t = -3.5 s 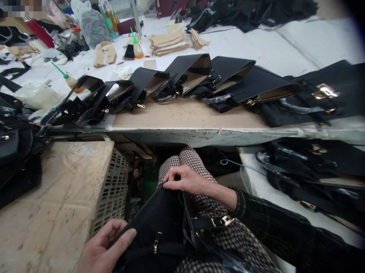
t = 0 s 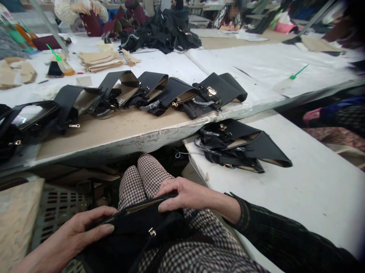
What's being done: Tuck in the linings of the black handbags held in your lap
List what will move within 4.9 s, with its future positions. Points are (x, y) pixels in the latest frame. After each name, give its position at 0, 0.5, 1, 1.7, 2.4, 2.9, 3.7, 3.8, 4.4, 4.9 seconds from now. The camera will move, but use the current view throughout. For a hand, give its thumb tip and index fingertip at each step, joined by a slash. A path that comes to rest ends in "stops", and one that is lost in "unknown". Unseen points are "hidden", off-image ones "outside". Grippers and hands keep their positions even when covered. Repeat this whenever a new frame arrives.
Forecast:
left hand: (115, 224)/(125, 210) (115, 224)/(128, 204) (113, 229)/(125, 218) (126, 229)/(122, 233) (144, 210)/(141, 219) (142, 209)/(129, 224) (106, 232)/(106, 235) (108, 230)/(109, 233) (109, 228)/(106, 241) (114, 225)/(111, 236)
right hand: (161, 212)/(155, 205) (157, 208)/(155, 205) (156, 209)/(155, 211) (157, 206)/(156, 208) (152, 211)/(155, 210) (146, 214)/(158, 211) (148, 213)/(147, 213) (127, 231)/(128, 217) (135, 219)/(151, 213) (168, 211)/(154, 213)

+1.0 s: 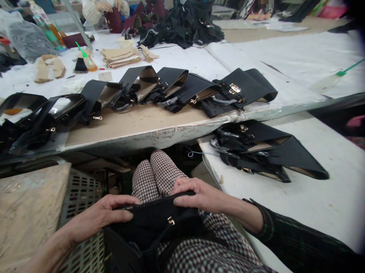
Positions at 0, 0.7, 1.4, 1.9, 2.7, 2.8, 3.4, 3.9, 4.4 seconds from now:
black handbag with gold hardware: (154, 229) (157, 229) (161, 228) (161, 230) (153, 230) (153, 231) (152, 232) (158, 233) (158, 235)
left hand: (133, 216)/(143, 207) (145, 218)/(140, 221) (161, 203)/(157, 211) (159, 201)/(147, 214) (127, 218)/(126, 221) (128, 216)/(129, 219) (129, 215)/(126, 226) (133, 212)/(130, 222) (135, 217)/(135, 222)
right hand: (175, 204)/(173, 206) (174, 201)/(173, 203) (170, 205)/(172, 205) (163, 207)/(174, 206) (166, 207)/(164, 206) (147, 220)/(146, 207) (153, 210)/(167, 207) (187, 207)/(171, 207) (141, 211)/(145, 209)

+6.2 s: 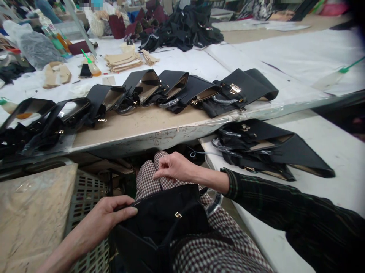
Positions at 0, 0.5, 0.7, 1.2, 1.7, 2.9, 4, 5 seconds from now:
black handbag with gold hardware: (161, 226) (159, 224) (160, 221) (164, 220) (167, 219) (169, 220) (166, 221) (169, 220)
left hand: (140, 209)/(140, 214) (141, 206)/(140, 211) (146, 207)/(149, 197) (164, 193)/(161, 193) (165, 193)/(161, 196) (164, 192)/(163, 196) (162, 193)/(160, 195) (163, 194)/(161, 200)
right hand: (154, 175)/(161, 175) (167, 193)/(167, 188) (170, 193)/(170, 190) (175, 194)/(175, 189) (176, 192)/(177, 190) stops

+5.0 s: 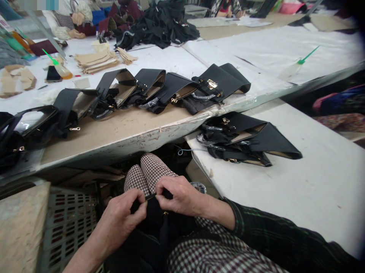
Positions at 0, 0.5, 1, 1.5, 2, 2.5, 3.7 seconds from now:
black handbag with gold hardware: (152, 231) (151, 231) (151, 229) (151, 231) (144, 234) (138, 241) (143, 232)
left hand: (145, 204)/(142, 210) (147, 200)/(144, 207) (149, 203)/(150, 202) (155, 201)/(154, 210) (118, 214)/(121, 215) (107, 224)/(116, 215) (121, 219)/(131, 202)
right hand: (161, 196)/(159, 196) (161, 195)/(159, 195) (160, 199)/(155, 196) (159, 201)/(155, 201) (161, 199)/(157, 206) (132, 214)/(126, 207) (139, 186)/(117, 193)

